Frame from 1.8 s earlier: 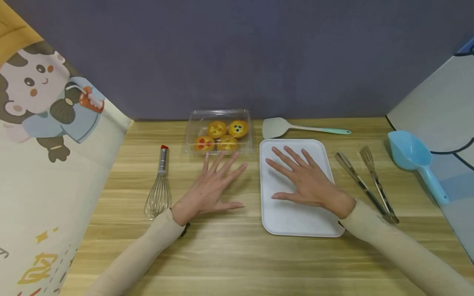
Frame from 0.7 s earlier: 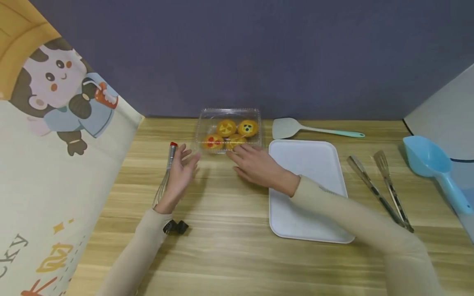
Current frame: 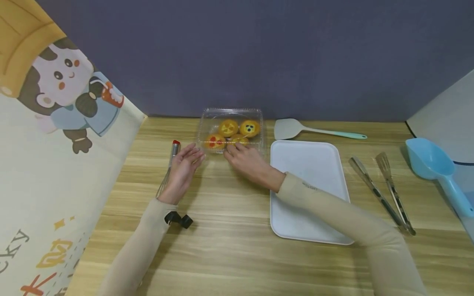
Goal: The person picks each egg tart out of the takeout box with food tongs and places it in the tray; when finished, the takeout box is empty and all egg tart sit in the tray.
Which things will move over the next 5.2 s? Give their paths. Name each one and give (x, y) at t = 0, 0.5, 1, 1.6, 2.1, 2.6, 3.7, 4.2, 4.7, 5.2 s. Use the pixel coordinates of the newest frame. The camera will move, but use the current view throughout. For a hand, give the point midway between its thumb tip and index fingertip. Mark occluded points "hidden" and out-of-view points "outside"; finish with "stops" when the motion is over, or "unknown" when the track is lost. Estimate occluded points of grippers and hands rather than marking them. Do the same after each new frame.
clear plastic takeout box: (231, 132) (236, 132) (236, 140) (235, 141) (235, 141) (236, 141) (237, 138) (232, 147) (230, 149) (236, 158)
egg tart with yellow fruit: (229, 128) (232, 128) (233, 136) (232, 137) (232, 137) (233, 136) (235, 137) (230, 147) (229, 156) (232, 171)
egg tart with red fruit: (216, 142) (221, 143) (220, 152) (219, 153) (219, 153) (220, 152) (223, 152) (216, 164) (215, 175) (217, 191)
egg tart with yellow fruit: (238, 141) (244, 140) (244, 149) (244, 150) (244, 150) hidden (247, 153) (241, 165) (240, 176) (245, 193)
egg tart with blueberries: (250, 128) (254, 127) (255, 136) (254, 136) (254, 136) (254, 136) (257, 136) (253, 147) (253, 156) (258, 172)
left hand: (197, 149) (203, 151) (202, 160) (201, 160) (201, 160) (202, 160) (204, 135) (200, 145) (197, 156) (200, 171)
right hand: (232, 152) (240, 153) (237, 163) (237, 163) (239, 162) (239, 157) (266, 126) (270, 127) (271, 114) (276, 135)

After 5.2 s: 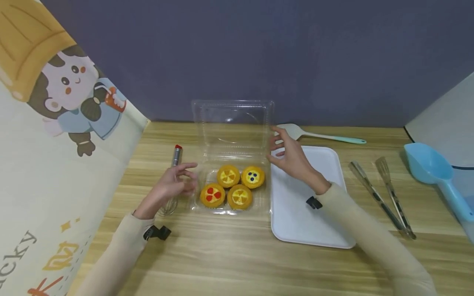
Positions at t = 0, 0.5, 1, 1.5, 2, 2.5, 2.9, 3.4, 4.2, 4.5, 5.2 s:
clear plastic takeout box: (232, 163) (231, 171) stops
metal food tongs: (387, 197) (387, 197) (387, 197) (387, 197) (387, 197) (387, 197) (387, 197) (387, 197) (371, 196) (358, 185) (291, 178)
egg tart with yellow fruit: (228, 176) (225, 185) stops
egg tart with red fruit: (213, 195) (207, 203) stops
egg tart with yellow fruit: (239, 197) (234, 208) (234, 203) stops
egg tart with blueberries: (253, 177) (249, 188) (249, 183) stops
right hand: (271, 142) (268, 160) (267, 158) (268, 157) (298, 155) (356, 164) (389, 183) (384, 192) (381, 192) (371, 183) (304, 176)

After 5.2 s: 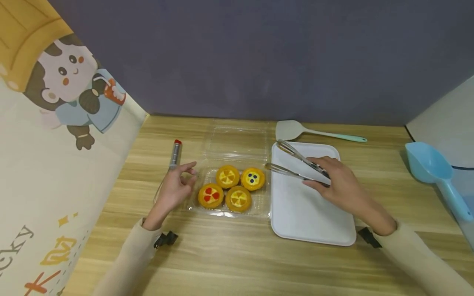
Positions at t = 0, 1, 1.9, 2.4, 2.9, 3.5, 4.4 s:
metal food tongs: (307, 171) (269, 177) (263, 175) (262, 175) (263, 163) (272, 160) (317, 148)
egg tart with yellow fruit: (228, 177) (228, 177) (228, 177) (229, 177) (231, 170) (235, 162) (278, 140)
left hand: (197, 171) (191, 197) (193, 199) (192, 199) (195, 192) stops
right hand: (310, 172) (264, 179) (254, 179) (254, 178) (255, 170) (264, 166) (309, 149)

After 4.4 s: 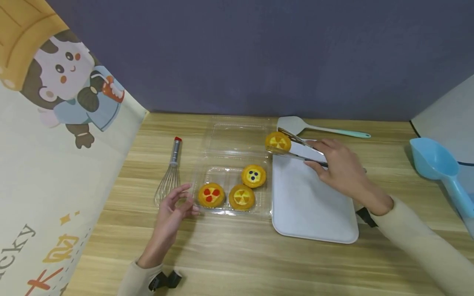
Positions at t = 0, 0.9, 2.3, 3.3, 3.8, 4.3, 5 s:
metal food tongs: (316, 155) (322, 159) (321, 156) (276, 158) (255, 174) (239, 176) (239, 167)
egg tart with yellow fruit: (278, 143) (288, 148) (281, 148) stops
egg tart with red fruit: (211, 196) (211, 196) (211, 196) (211, 196) (211, 196) (211, 196) (211, 182)
left hand: (192, 194) (192, 195) (192, 194) (201, 188) (195, 195) (188, 198) (189, 194)
right hand: (309, 153) (316, 156) (316, 155) (270, 162) (250, 181) (235, 183) (236, 171)

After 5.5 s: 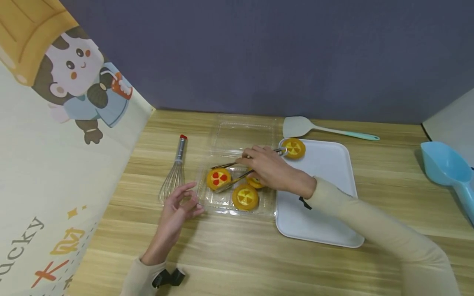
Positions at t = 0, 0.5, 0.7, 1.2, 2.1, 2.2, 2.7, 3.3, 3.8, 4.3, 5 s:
metal food tongs: (248, 166) (249, 166) (250, 167) (253, 172) (303, 157) (315, 156) (353, 158) (353, 161) (352, 163) (352, 163) (352, 157)
egg tart with red fruit: (218, 179) (219, 179) (219, 179) (219, 179) (260, 153) (270, 149) (313, 146) (315, 151) stops
right hand: (244, 170) (245, 171) (245, 171) (247, 175) (296, 158) (306, 156) (348, 157) (351, 162) (350, 162) (350, 162) (346, 157)

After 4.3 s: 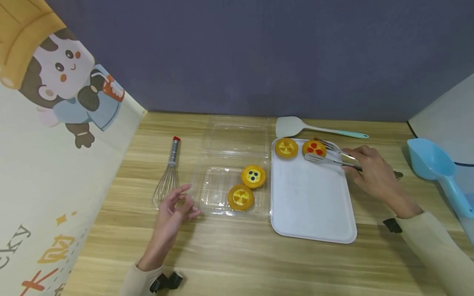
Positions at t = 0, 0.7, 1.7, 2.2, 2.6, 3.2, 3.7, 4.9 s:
metal food tongs: (350, 160) (351, 155) (275, 171) (266, 171) (261, 170) (258, 171) (257, 176) (284, 170)
egg tart with yellow fruit: (241, 197) (241, 197) (241, 197) (241, 197) (234, 194) (229, 190) (227, 189) (245, 174)
right hand: (349, 160) (345, 156) (275, 177) (268, 177) (260, 176) (256, 178) (254, 180) (280, 172)

